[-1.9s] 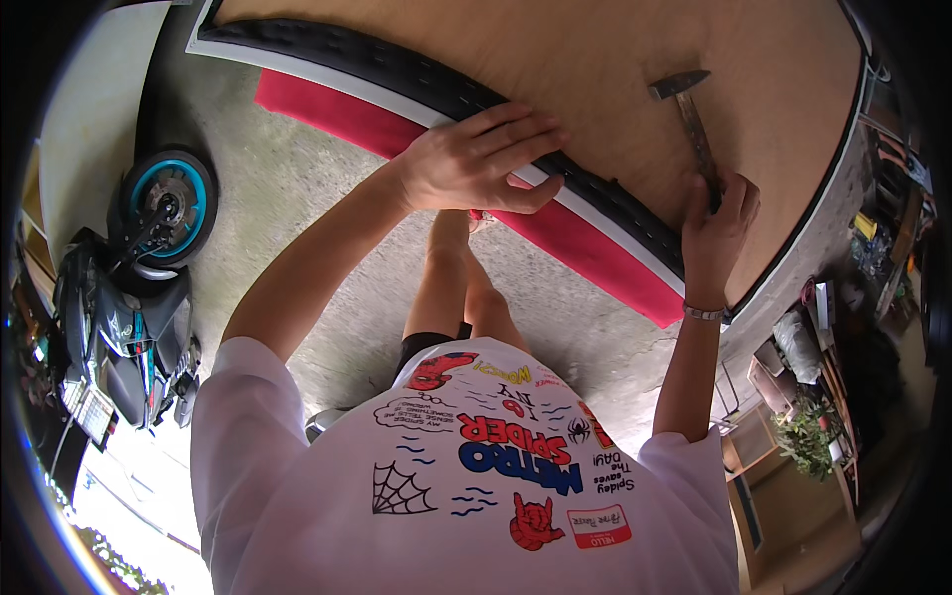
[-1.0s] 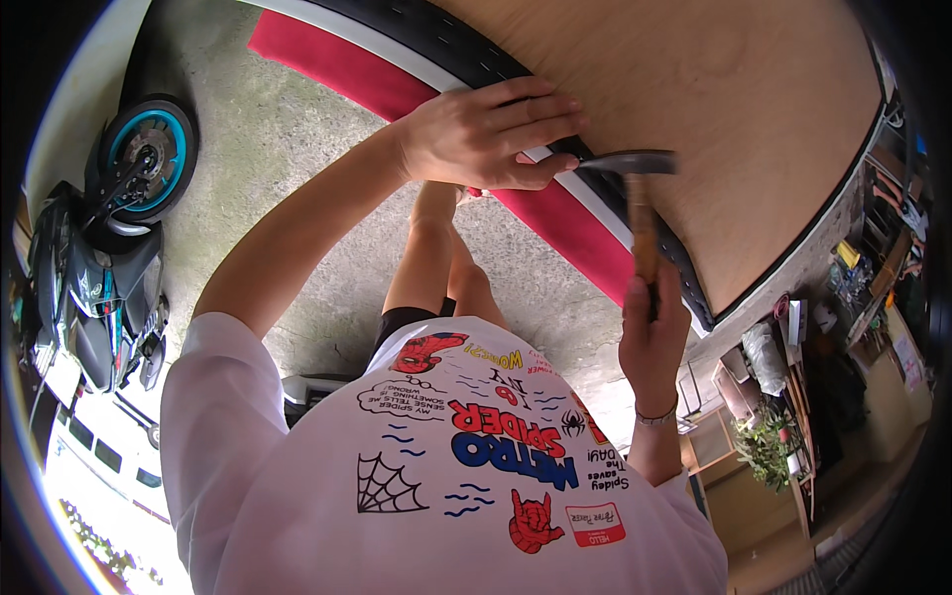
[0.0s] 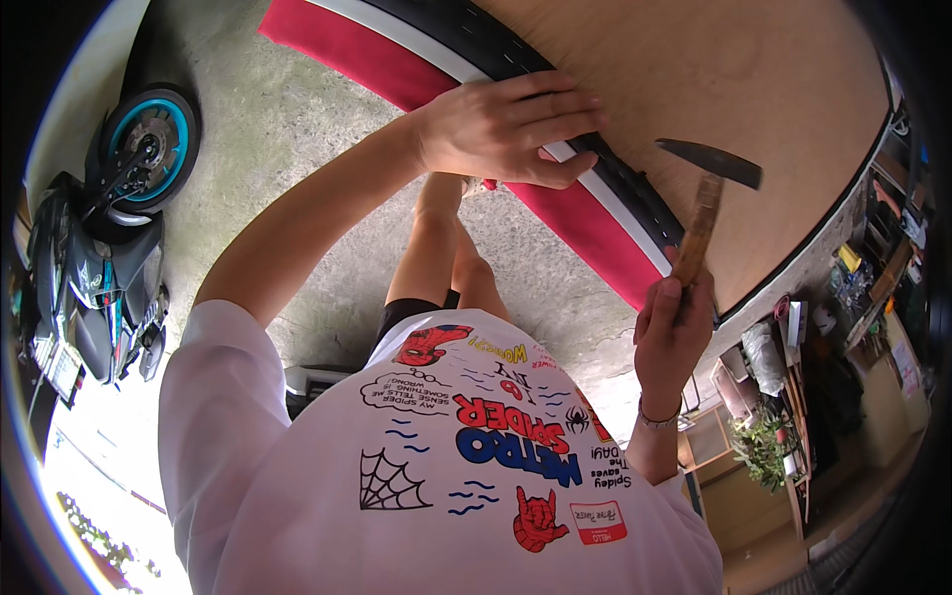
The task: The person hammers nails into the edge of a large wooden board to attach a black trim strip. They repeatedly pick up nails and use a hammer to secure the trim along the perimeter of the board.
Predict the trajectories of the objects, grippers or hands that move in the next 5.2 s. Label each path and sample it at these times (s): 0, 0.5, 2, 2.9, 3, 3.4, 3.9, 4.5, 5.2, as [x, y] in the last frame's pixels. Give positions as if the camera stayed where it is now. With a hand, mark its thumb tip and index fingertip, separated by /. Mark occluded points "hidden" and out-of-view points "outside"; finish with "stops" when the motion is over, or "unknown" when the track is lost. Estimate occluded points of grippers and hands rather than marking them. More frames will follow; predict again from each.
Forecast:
hammer with worn wooden handle: [702, 220] [691, 216] [716, 241] [634, 226] [668, 229] [736, 130] [732, 104] stops
left hand: [556, 146]/[590, 142] [546, 156]/[598, 121] [547, 157]/[593, 117] [551, 150]/[594, 116] [551, 153]/[595, 115] [542, 169]/[584, 106] [428, 107]/[470, 27] [440, 107]/[482, 56] [451, 106]/[478, 68]
right hand: [662, 274]/[663, 252] [665, 281]/[658, 263] [656, 296]/[663, 266] [629, 288]/[642, 263] [642, 289]/[653, 260] [722, 176]/[746, 158] [762, 74]/[770, 62] unknown

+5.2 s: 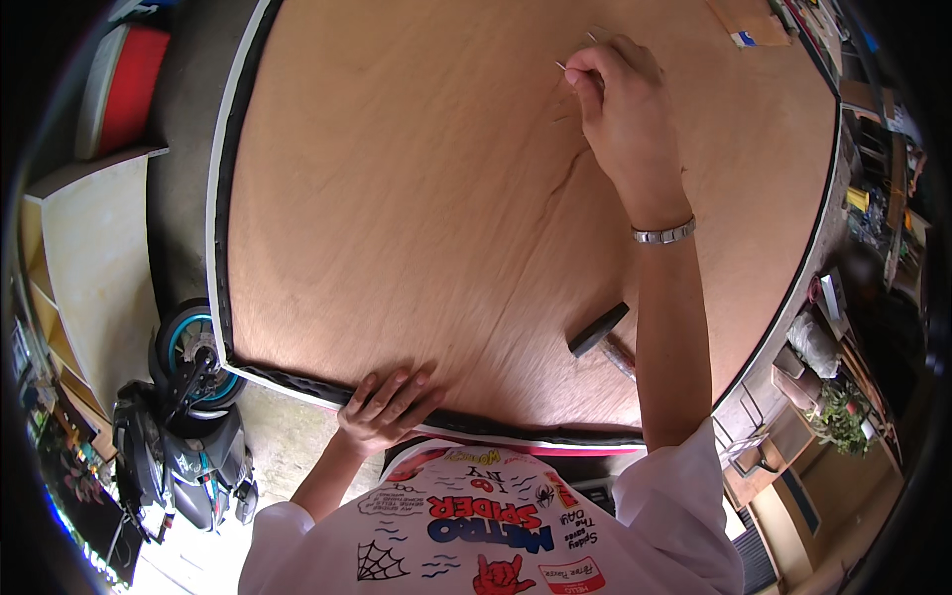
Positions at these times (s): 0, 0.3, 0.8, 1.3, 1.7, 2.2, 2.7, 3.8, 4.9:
hammer with worn wooden handle: [617, 353] [617, 353] [617, 353] [627, 320] [625, 386] [574, 411] [581, 401] [602, 371] [602, 371]
small metal nail: [561, 65] [582, 133] [512, 473] hidden hidden hidden hidden hidden hidden
left hand: [433, 422]/[440, 388] [443, 442]/[428, 402] [507, 476]/[504, 468] [455, 426]/[455, 424] [462, 405]/[468, 407] [464, 405]/[470, 409] [442, 411]/[444, 419] [462, 421]/[463, 428] [440, 405]/[439, 416]
right hand: [576, 64]/[578, 60] [595, 140]/[602, 137] [521, 469]/[523, 468] [641, 350]/[663, 339] [630, 419]/[637, 406] [591, 451]/[595, 434] [597, 429]/[610, 418] [477, 402]/[488, 389] [471, 392]/[489, 380]

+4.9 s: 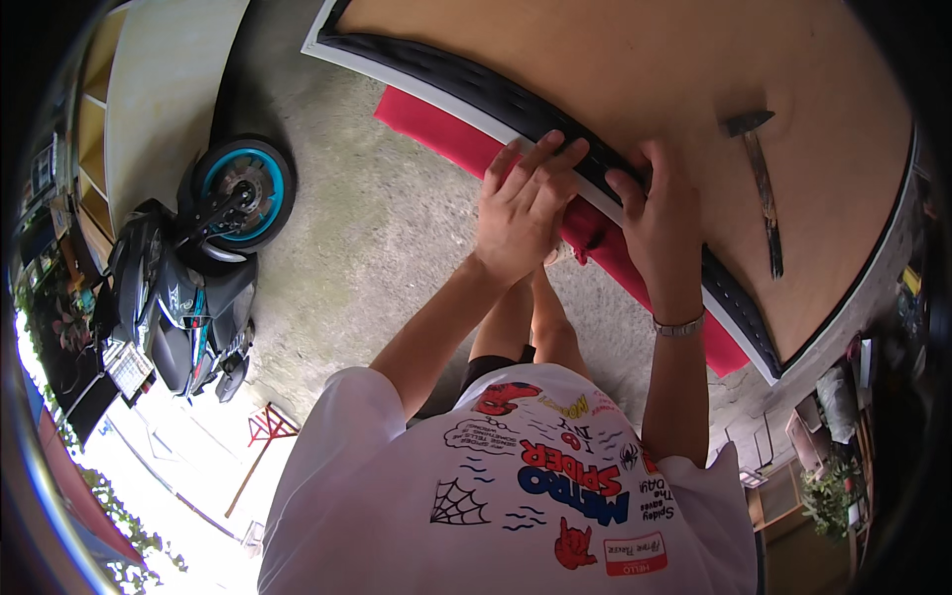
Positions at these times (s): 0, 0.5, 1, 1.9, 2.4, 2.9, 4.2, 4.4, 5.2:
left hand: [562, 183]/[564, 184] [507, 158]/[505, 151] [343, 65]/[338, 66] [536, 188]/[537, 181] [589, 202]/[596, 200] [582, 186]/[589, 183] [732, 247]/[738, 246] [737, 244]/[746, 242] [726, 247]/[725, 239]
right hand: [609, 172]/[638, 157] [613, 170]/[640, 165] [606, 163]/[637, 162] [619, 170]/[651, 159] [755, 204]/[778, 197] [775, 227]/[790, 225] [738, 298]/[748, 306] [743, 300]/[751, 305] [721, 281]/[728, 283]

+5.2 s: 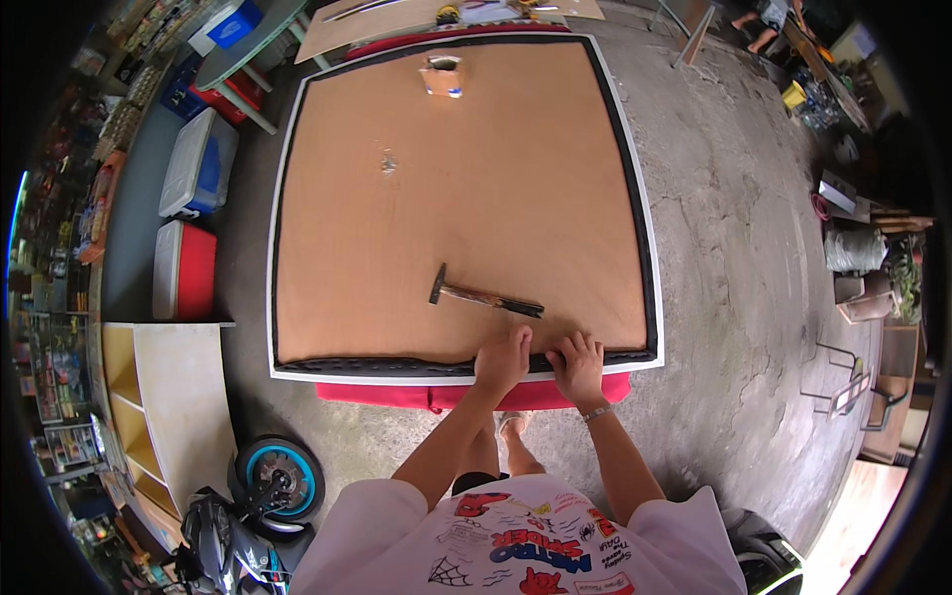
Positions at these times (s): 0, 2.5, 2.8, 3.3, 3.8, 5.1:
hammer with worn wooden handle: [480, 296] [480, 296] [477, 298] [518, 291] stops
left hand: [529, 336]/[524, 332] [420, 423]/[418, 420] [463, 436]/[459, 433] [537, 447]/[533, 443] [510, 334]/[506, 320] [523, 368]/[511, 361]
right hand: [548, 354]/[556, 350] [534, 99]/[508, 71] [502, 306]/[507, 280] [552, 317]/[548, 299] [551, 371]/[548, 355] [549, 365]/[547, 356]

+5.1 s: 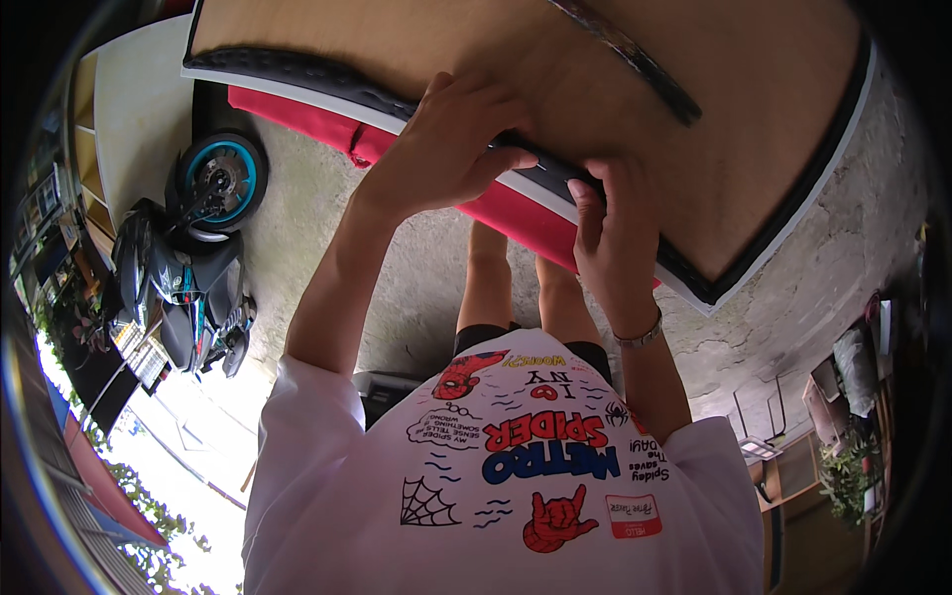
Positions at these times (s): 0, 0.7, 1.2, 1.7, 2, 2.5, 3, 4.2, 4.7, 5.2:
left hand: [531, 162]/[518, 138] [501, 174]/[510, 169] [501, 185]/[511, 165] [545, 155]/[530, 130] [547, 152]/[540, 125] [549, 148]/[539, 110] [563, 142]/[563, 75] [523, 142]/[536, 77] [526, 144]/[536, 83] [539, 146]/[539, 80]
right hand: [575, 185]/[582, 169] [574, 221]/[567, 196] [591, 228]/[607, 201] [602, 195]/[622, 193] [597, 192]/[619, 186] [592, 182]/[611, 175] [594, 177]/[615, 170] [608, 170]/[617, 166] [611, 173]/[619, 167] [621, 174]/[629, 167]

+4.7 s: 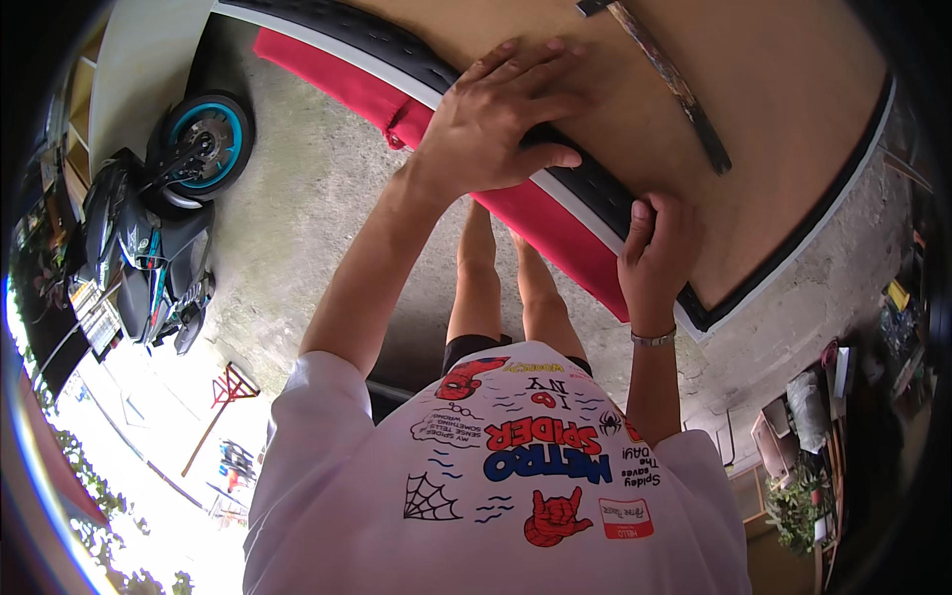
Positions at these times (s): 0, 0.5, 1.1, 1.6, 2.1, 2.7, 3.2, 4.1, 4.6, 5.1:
large wooden board with black trim: [669, 52] [669, 52] [669, 52] [669, 52] [669, 52] outside outside outside stops
left hand: [571, 160]/[596, 106] [584, 165]/[600, 104] [589, 162]/[596, 102] [571, 158]/[589, 102] [333, 97]/[309, 71] outside outside [584, 169]/[594, 88] [585, 165]/[596, 91] [568, 297]/[578, 275]
right hand: [636, 201]/[643, 197] [643, 204]/[650, 198] [640, 201]/[647, 196] [627, 195]/[636, 191] [750, 247]/[771, 268] [752, 284]/[746, 298] [740, 276]/[736, 283] [622, 128]/[679, 106] [638, 137]/[647, 125] [582, 292]/[589, 281]

